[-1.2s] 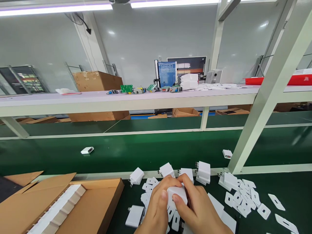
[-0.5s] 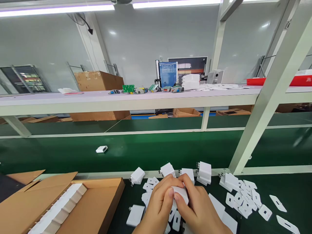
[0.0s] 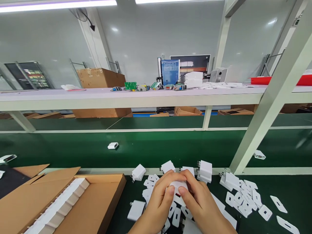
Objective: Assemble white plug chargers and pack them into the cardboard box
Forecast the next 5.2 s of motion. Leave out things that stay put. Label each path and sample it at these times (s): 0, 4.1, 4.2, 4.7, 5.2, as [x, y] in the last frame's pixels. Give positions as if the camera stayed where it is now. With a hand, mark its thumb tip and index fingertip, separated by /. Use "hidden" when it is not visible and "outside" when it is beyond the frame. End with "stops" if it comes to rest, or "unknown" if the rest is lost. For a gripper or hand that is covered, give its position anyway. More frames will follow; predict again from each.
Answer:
white plug charger: hidden [168, 171] [168, 175] [152, 183] [159, 176]
white slotted charger cover: hidden hidden hidden [231, 198] [242, 196]
left hand: [171, 183]/[182, 179] [172, 175]/[172, 165] [172, 179]/[175, 168] [153, 189]/[157, 176] [159, 183]/[164, 170]
right hand: [176, 184]/[177, 189] outside [254, 217]/[244, 214] [237, 197]/[224, 192] [236, 192]/[233, 187]

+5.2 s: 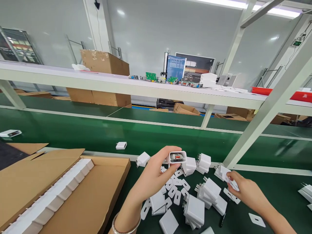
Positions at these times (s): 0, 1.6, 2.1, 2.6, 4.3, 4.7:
white plug charger: [177, 157] hidden hidden hidden outside outside
white slotted charger cover: [292, 231] [292, 231] outside outside outside outside
right hand: [229, 181]/[226, 177] outside [254, 227]/[256, 224] outside outside outside

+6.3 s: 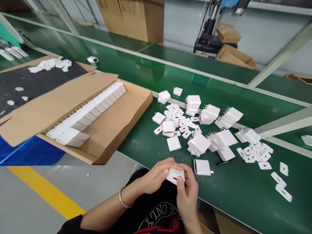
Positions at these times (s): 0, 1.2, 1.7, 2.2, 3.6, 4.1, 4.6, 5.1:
white plug charger: [175, 175] [170, 172] [143, 142] [140, 145] [89, 121] [88, 130] [86, 129] [83, 128]
white slotted charger cover: [175, 178] [168, 178] [145, 146] [138, 149] hidden hidden hidden hidden
white plug charger: [178, 92] [178, 92] [178, 92] [229, 96] hidden hidden hidden hidden
left hand: [168, 173]/[182, 172] [163, 170]/[175, 165] [138, 142]/[146, 139] [129, 142]/[143, 142] [93, 129]/[93, 119] [92, 125]/[91, 123] [109, 121]/[110, 117] [203, 154]/[208, 142]
right hand: [178, 175]/[177, 168] [173, 185]/[177, 164] [234, 94]/[236, 91] [238, 110]/[245, 110] unknown

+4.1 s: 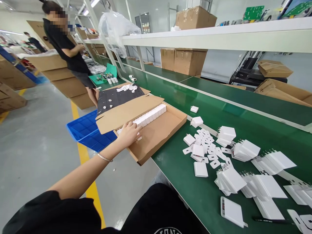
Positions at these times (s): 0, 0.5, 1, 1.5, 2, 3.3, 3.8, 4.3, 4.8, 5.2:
white plug charger: [233, 179] [233, 179] [233, 180] [223, 187] [223, 204] [200, 197] [196, 195] [194, 195] [194, 193] [196, 189]
white slotted charger cover: hidden hidden outside outside [253, 231] [197, 202] [193, 200] [190, 204] [190, 202] hidden
left hand: [140, 134]/[139, 131] [154, 134]/[155, 131] [234, 195]/[242, 182] [214, 187]/[232, 182] [215, 190]/[224, 205] [195, 193]/[207, 197] [193, 191]/[203, 197] [190, 198]/[199, 198] [191, 194]/[199, 201] [189, 179]/[201, 180]

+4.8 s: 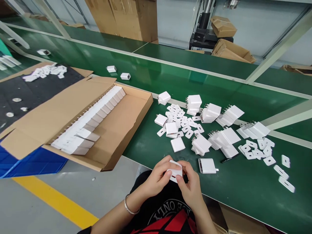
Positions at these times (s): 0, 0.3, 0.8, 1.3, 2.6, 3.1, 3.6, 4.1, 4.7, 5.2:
white plug charger: [175, 171] [176, 167] [108, 121] [94, 132] stops
white plug charger: [171, 128] [171, 128] [171, 128] [171, 128] [175, 140] [181, 160] [186, 164] [188, 171] [177, 165] [176, 166]
white slotted charger cover: hidden hidden hidden hidden [252, 179] [225, 178] [188, 168] [188, 175] [177, 167] [176, 167]
left hand: [173, 171]/[182, 171] [168, 159]/[180, 153] [114, 124]/[114, 118] [98, 129]/[95, 123] [169, 138]/[179, 135] [176, 148]/[186, 156] [183, 157]/[190, 160] [185, 172]/[197, 165] [177, 164]/[183, 163] [173, 161]/[181, 163]
right hand: [177, 173]/[176, 166] [178, 174]/[180, 158] [204, 180]/[207, 166] unknown

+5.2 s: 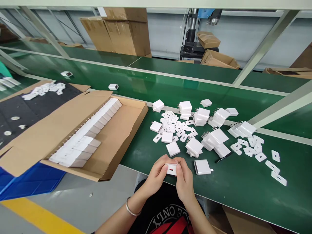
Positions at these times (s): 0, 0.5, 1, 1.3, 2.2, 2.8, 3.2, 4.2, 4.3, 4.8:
white plug charger: [172, 168] [171, 168] [171, 169] [174, 168] [111, 131] [104, 115] hidden hidden hidden hidden
white plug charger: [113, 86] [113, 86] [113, 86] [113, 86] [113, 86] [113, 86] [190, 93] hidden hidden [175, 183]
white slotted charger cover: hidden hidden hidden hidden hidden hidden [242, 160] [247, 167] [247, 168] [205, 185]
left hand: [168, 164]/[176, 166] [172, 169]/[177, 162] [166, 165]/[176, 166] [168, 166]/[178, 162] [116, 134]/[111, 127] [120, 119]/[116, 116] [172, 101]/[173, 93] [168, 141]/[178, 130] [164, 145]/[177, 134] [175, 190]/[186, 171]

